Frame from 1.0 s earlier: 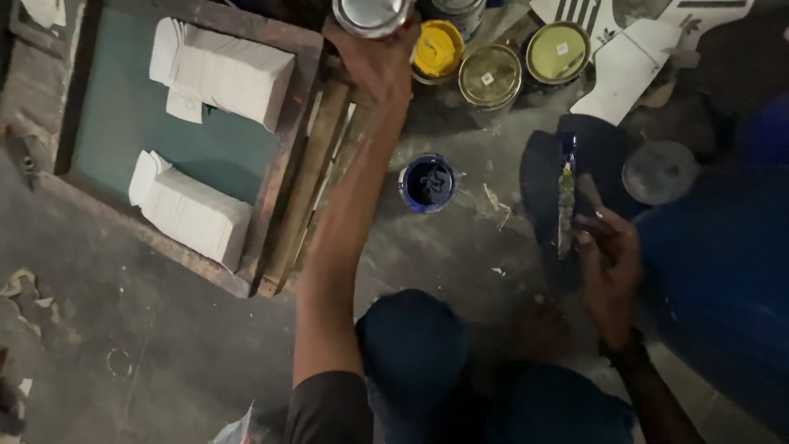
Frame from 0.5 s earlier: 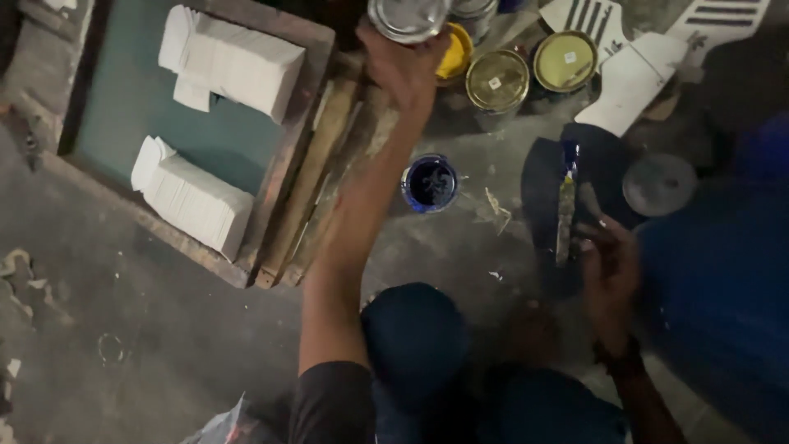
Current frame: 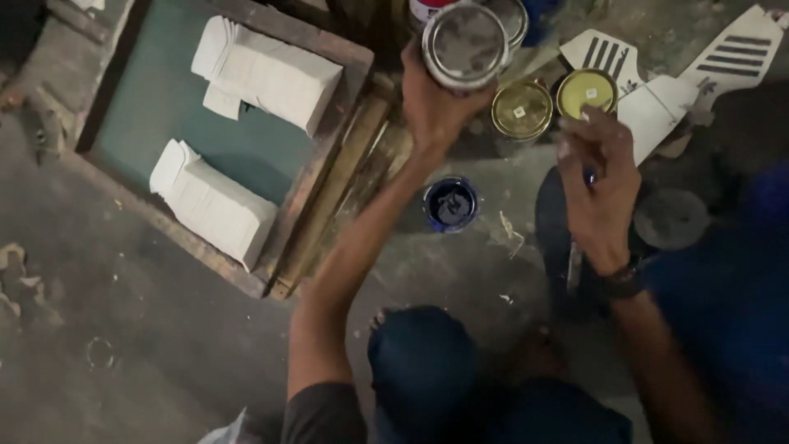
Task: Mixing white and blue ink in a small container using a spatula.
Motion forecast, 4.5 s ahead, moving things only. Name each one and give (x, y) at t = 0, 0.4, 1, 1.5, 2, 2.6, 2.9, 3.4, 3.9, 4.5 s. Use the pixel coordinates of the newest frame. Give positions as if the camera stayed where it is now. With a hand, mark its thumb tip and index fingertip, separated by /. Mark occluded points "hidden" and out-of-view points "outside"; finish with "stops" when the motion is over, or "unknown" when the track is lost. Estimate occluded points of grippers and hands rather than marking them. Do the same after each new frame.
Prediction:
silver-lidded ink tin: (465, 47) (519, 161) (496, 223) (496, 219) (496, 219) (504, 212) (471, 155) (455, 113) stops
open blue ink tin: (450, 205) (450, 205) (450, 205) (450, 205) (450, 205) (420, 214) (410, 237) (415, 235) (425, 224) (425, 224)
left hand: (492, 81)/(427, 32) (520, 223)/(503, 128) (503, 271)/(492, 209) (459, 281)/(443, 246) (458, 236)/(412, 197) (441, 251)/(399, 213) (427, 279)/(392, 240) (433, 299)/(415, 271) (455, 321)/(454, 295) (541, 237)/(566, 218)
right hand: (574, 150)/(592, 113) (626, 138)/(634, 103) (533, 183)/(535, 149) (493, 188)/(506, 159) (530, 272)/(587, 250) (502, 252)/(554, 230) (467, 191)/(512, 170) (517, 221)/(548, 191) (583, 264)/(625, 241) (581, 294)/(607, 280)

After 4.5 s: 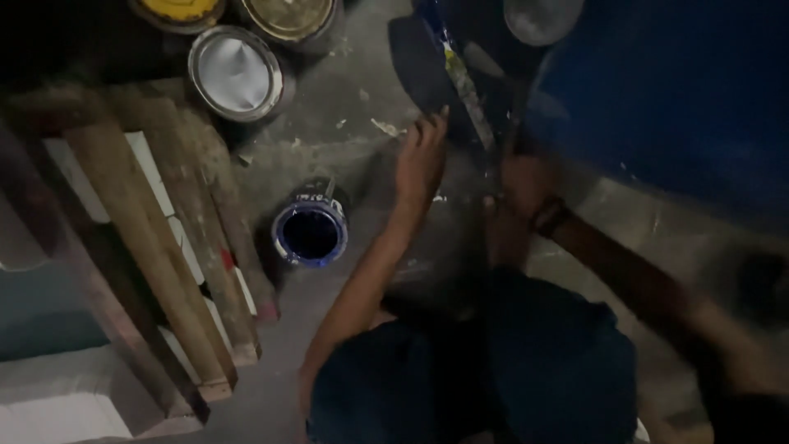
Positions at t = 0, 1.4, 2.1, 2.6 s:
ink-stained spatula: (459, 76) (459, 76) (459, 76) (470, 43)
left hand: (434, 134)/(444, 101) (412, 92)/(420, 54) (437, 241)/(440, 224) (369, 256)/(324, 252)
right hand: (498, 161)/(513, 134) (502, 137)/(516, 150) (474, 118)/(493, 101) (493, 98)/(506, 91)

